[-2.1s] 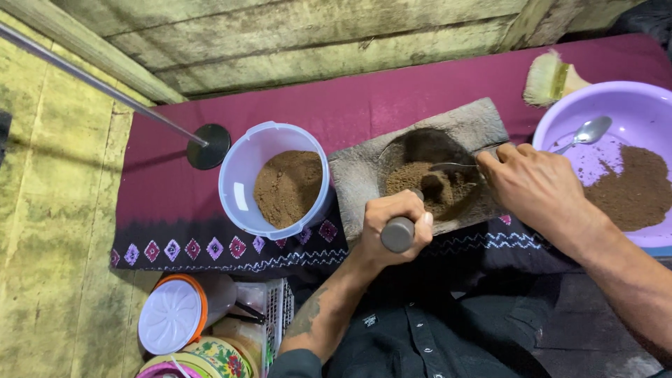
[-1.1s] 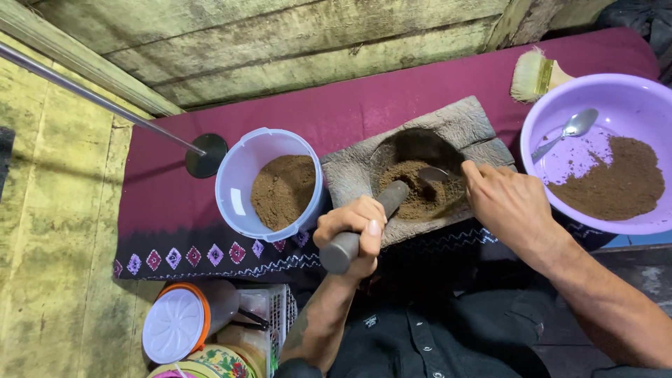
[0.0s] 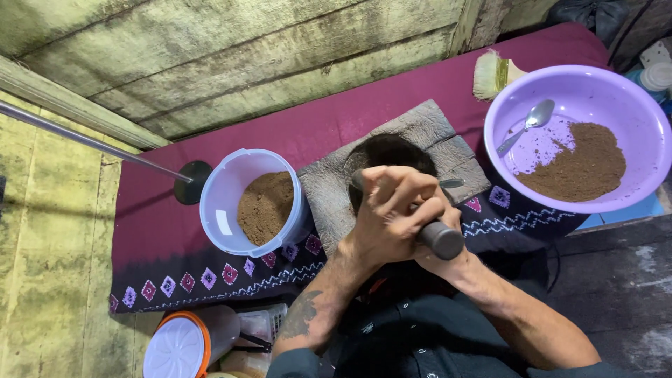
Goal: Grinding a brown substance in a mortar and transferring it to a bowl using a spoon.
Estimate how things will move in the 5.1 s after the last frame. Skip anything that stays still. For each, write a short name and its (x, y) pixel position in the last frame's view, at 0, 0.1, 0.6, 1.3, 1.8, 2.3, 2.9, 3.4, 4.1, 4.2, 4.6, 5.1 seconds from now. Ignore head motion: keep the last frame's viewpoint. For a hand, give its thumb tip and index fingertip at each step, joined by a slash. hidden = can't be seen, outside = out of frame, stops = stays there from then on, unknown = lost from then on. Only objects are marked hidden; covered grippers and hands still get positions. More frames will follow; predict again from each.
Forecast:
dark gray metal pestle: (404, 210) (410, 213) (527, 192) (654, 152) (620, 139) (604, 136) (601, 138) (590, 135) stops
small dark metal spoon: (449, 184) (449, 184) (449, 184) (449, 184) (449, 184) (449, 184) (449, 184) (449, 184) (449, 184) (454, 191) (454, 177) (406, 184)
large shiny metal spoon: (526, 127) (526, 127) (526, 127) (526, 127) (526, 127) (526, 127) (526, 127) (525, 134) (556, 123) (556, 125) (549, 125) (577, 101)
left hand: (449, 223)/(433, 212) (442, 209)/(455, 206) (471, 205)/(479, 175) (597, 161)/(625, 134) (575, 165)/(578, 144) (560, 163)/(562, 145) (559, 173)/(559, 161) (532, 195)/(526, 188) (469, 194)/(470, 164) (453, 203)/(464, 179) (459, 175)/(463, 165) (398, 176)/(401, 166)
right hand: (402, 211)/(397, 199) (400, 210)/(404, 197) (548, 191)/(536, 178) outside (641, 121)/(634, 137) (612, 125)/(610, 137) (519, 131)/(518, 134) (490, 152)/(490, 154) (502, 137)/(504, 146) (505, 142)/(506, 148) (487, 154)/(506, 149) (563, 104)/(562, 91)

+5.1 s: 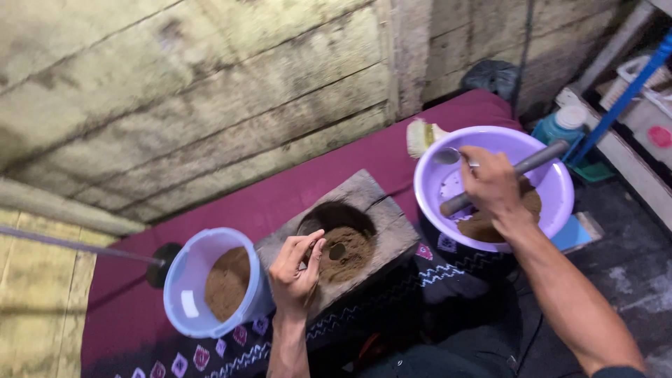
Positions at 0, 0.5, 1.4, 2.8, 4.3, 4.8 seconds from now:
small dark metal spoon: (326, 250) (272, 280) (289, 264) (274, 253) (295, 217) (435, 183)
large shiny metal spoon: (464, 160) (242, 258) (279, 239) (246, 241) (310, 202) (503, 177)
left hand: (321, 242)/(322, 233) (279, 267)/(280, 264) (292, 261)/(293, 258) (266, 246)/(274, 249) (270, 219)/(279, 220) (406, 190)/(408, 188)
right hand: (462, 160)/(459, 150) (371, 225)/(364, 220) (367, 227)/(369, 228) (359, 210)/(359, 216) (408, 180)/(399, 186) (540, 179)/(531, 185)

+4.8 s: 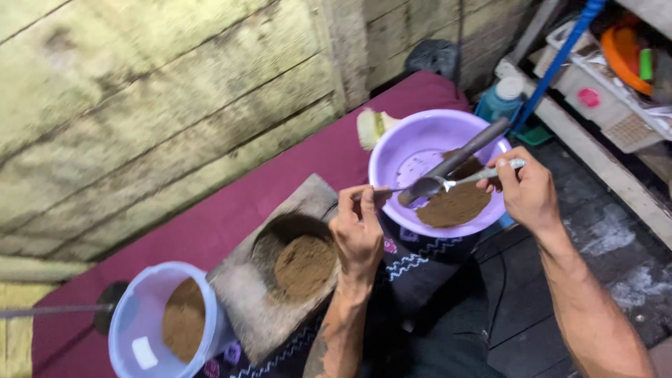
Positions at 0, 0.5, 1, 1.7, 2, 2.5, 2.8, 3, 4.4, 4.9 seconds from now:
small dark metal spoon: (399, 190) (435, 190) (433, 193) (322, 260) (270, 291) (291, 283) (293, 284) (288, 284) (254, 274) (260, 266)
large shiny metal spoon: (469, 178) (469, 184) (470, 183) (373, 189) (300, 233) (323, 237) (322, 244) (327, 245) (325, 232) (329, 227)
left hand: (371, 194)/(372, 191) (420, 198)/(426, 191) (428, 210)/(432, 198) (294, 301)/(300, 280) (271, 300)/(274, 286) (286, 297)/(292, 282) (282, 298)/(290, 286) (271, 295)/(281, 282) (230, 313)/(237, 294) (238, 306)/(246, 288)
right hand: (499, 159)/(491, 165) (480, 204)/(470, 198) (481, 209)/(474, 201) (421, 193)/(409, 187) (327, 239)/(314, 239) (341, 237)/(330, 235) (333, 235)/(339, 241) (333, 234)/(336, 239) (345, 200)/(338, 215) (346, 197)/(340, 211)

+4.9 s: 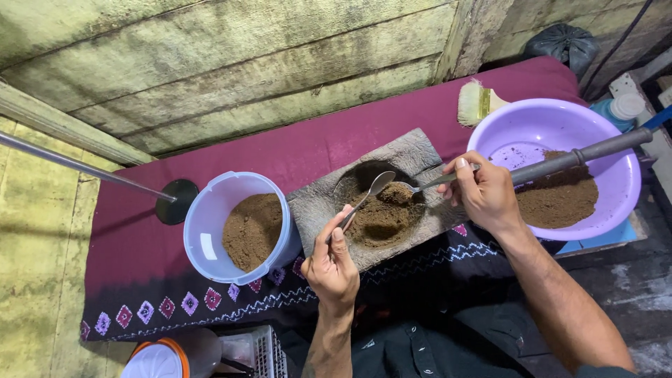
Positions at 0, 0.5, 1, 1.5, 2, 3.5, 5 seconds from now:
small dark metal spoon: (365, 198) (462, 160) (564, 178) (555, 189) (557, 193) (352, 232) (347, 223)
large shiny metal spoon: (426, 186) (503, 164) (603, 197) (584, 185) (590, 180) (404, 214) (415, 205)
left hand: (335, 230)/(345, 216) (426, 184)/(437, 172) (531, 190)/(539, 176) (525, 204)/(540, 194) (529, 212)/(542, 201) (334, 241)/(346, 235) (311, 232)/(327, 228)
right hand: (457, 161)/(443, 173) (557, 140)/(532, 153) (650, 196)/(627, 199) (585, 228)/(582, 212) (597, 223)/(589, 205) (407, 202)/(413, 213) (431, 184)/(422, 193)

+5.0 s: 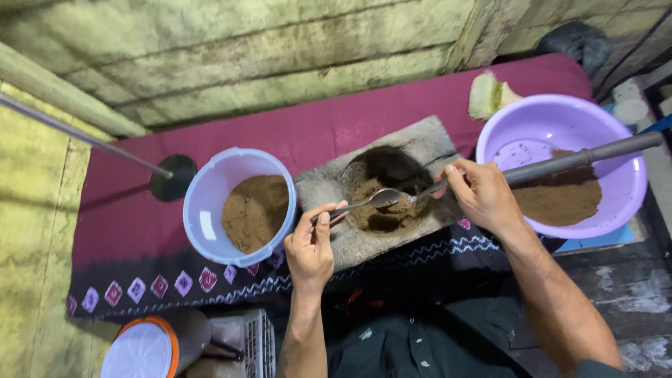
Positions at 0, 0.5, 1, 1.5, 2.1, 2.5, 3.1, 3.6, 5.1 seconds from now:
small dark metal spoon: (359, 205) (443, 163) (591, 175) (548, 194) (562, 210) (554, 185) (541, 194) (572, 203) (364, 208)
large shiny metal spoon: (426, 192) (500, 170) (624, 189) (597, 206) (593, 205) (585, 183) (600, 183) (611, 185) (403, 182)
left hand: (322, 212)/(337, 209) (390, 178)/(399, 169) (548, 184)/(567, 177) (531, 201)/(541, 197) (546, 217)/(555, 208) (539, 201)/(553, 191) (535, 216)/(549, 205) (557, 233)/(574, 220) (352, 223)/(362, 215)
right hand: (445, 171)/(435, 180) (548, 151)/(527, 161) (670, 192)/(645, 189) (606, 233)/(600, 224) (606, 239)/(597, 219) (586, 217)/(586, 193) (602, 217)/(600, 197) (640, 217)/(622, 209) (419, 190)/(411, 186)

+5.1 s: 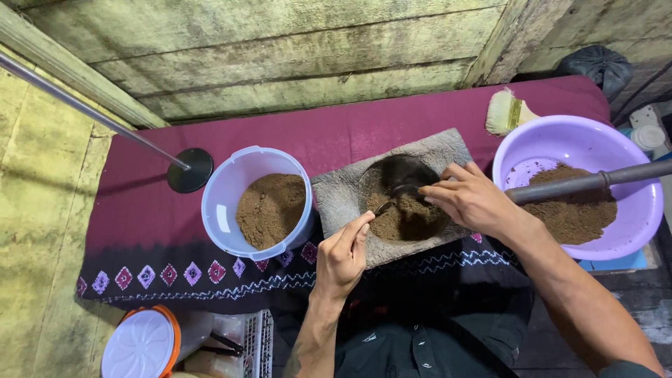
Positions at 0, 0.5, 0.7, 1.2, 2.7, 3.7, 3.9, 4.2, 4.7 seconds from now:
small dark metal spoon: (378, 212) (386, 223) (386, 221) (386, 213) (600, 194) (581, 209) (571, 207) (497, 210) (394, 215)
large shiny metal spoon: (416, 190) (422, 200) (426, 203) (427, 202) (606, 204) (617, 200) (632, 188) (534, 165) (408, 189)
left hand: (366, 226)/(375, 218) (376, 223)/(387, 218) (373, 221)/(384, 218) (362, 215)/(376, 212) (564, 208)/(581, 195) (550, 232)/(568, 222) (548, 233)/(569, 221) (474, 245)/(495, 227) (390, 227)/(397, 216)
right hand: (432, 198)/(424, 194) (431, 195)/(441, 203) (434, 196)/(443, 207) (435, 191)/(437, 204) (651, 200)/(633, 198) (627, 246)/(624, 229) (658, 230)/(645, 212) (596, 193)/(575, 181) (420, 195)/(415, 189)

